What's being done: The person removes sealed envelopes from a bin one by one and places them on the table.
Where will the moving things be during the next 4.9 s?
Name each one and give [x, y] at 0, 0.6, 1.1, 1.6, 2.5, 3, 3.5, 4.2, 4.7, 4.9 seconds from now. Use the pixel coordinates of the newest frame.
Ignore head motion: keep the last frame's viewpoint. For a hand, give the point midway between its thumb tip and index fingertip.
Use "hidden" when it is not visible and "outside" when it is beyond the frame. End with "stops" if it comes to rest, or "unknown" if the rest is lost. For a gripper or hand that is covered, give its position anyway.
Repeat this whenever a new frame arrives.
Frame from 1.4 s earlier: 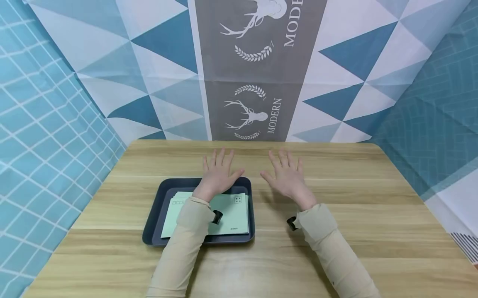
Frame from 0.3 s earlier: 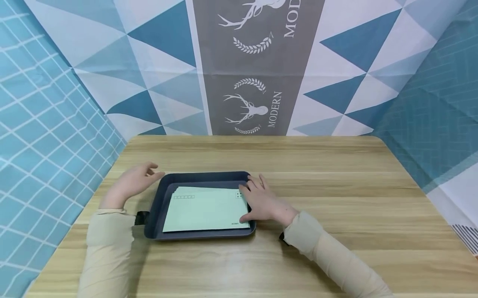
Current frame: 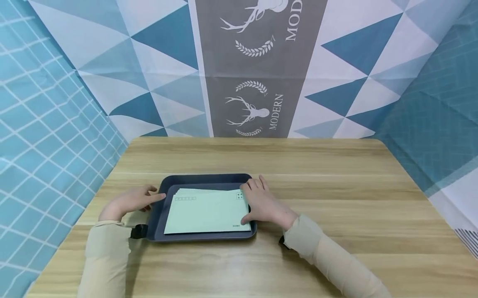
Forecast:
light green envelope: [208, 210] [207, 206] [212, 192] [215, 182] [222, 169] [219, 157] [224, 148] [227, 146] [222, 147] [223, 146]
left hand: [154, 193] [160, 201] [159, 201] unknown
right hand: [236, 206] [235, 198] [239, 192] [241, 185] [252, 170] [250, 161] [250, 155] [251, 152] [247, 154] [247, 155]

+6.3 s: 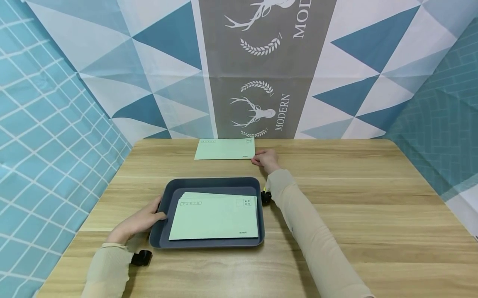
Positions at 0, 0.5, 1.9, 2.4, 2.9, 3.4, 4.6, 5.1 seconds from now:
light green envelope: [215, 216] [215, 216] [215, 216] [215, 216] [215, 216] [215, 215] [213, 210] [216, 202]
right hand: [250, 156] [249, 157] [243, 175] [237, 198] [239, 210] [242, 209] [240, 198] [242, 191]

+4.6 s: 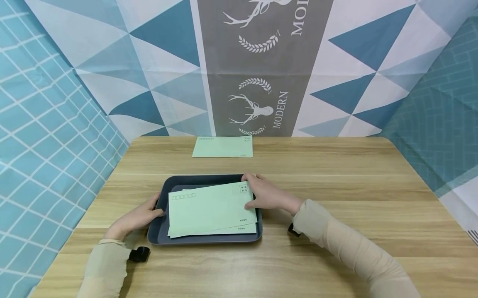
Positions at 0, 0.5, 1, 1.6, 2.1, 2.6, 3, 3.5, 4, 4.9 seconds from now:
light green envelope: [211, 207] [214, 199] [212, 197] [213, 194] [214, 192] [210, 186] [213, 176] [219, 164] [224, 156] [224, 162]
right hand: [238, 195] [240, 188] [242, 180] [242, 181] [243, 181] [241, 177] [243, 170] [249, 163] [251, 158] [248, 162]

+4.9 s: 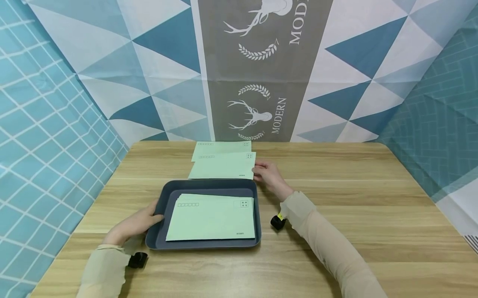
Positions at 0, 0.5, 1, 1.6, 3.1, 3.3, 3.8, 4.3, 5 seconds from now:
right hand: [247, 166] [244, 170] [246, 173] [248, 175] [248, 175] [242, 185] [238, 211] [240, 214] [239, 210]

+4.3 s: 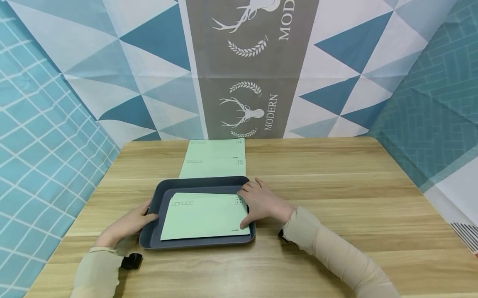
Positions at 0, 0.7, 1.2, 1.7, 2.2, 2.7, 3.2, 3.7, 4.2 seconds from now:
light green envelope: [207, 215] [207, 215] [206, 212] [204, 205] [203, 201] [208, 193] [215, 185] [219, 179] [222, 176]
right hand: [234, 212] [233, 208] [233, 207] [231, 195] [232, 190] [233, 188] [239, 174] [246, 174] [253, 169]

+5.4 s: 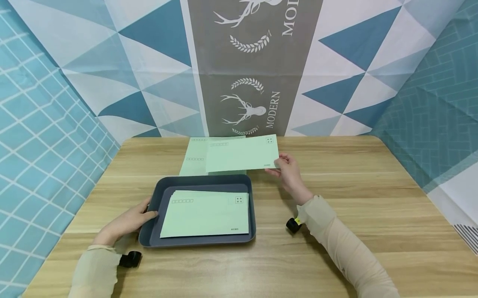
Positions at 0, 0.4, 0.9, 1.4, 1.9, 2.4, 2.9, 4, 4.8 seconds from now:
light green envelope: [243, 154] [249, 148] [262, 143] [269, 143] [274, 144] stops
right hand: [272, 159] [276, 156] [288, 151] [295, 151] [301, 149] [304, 148] [302, 148] stops

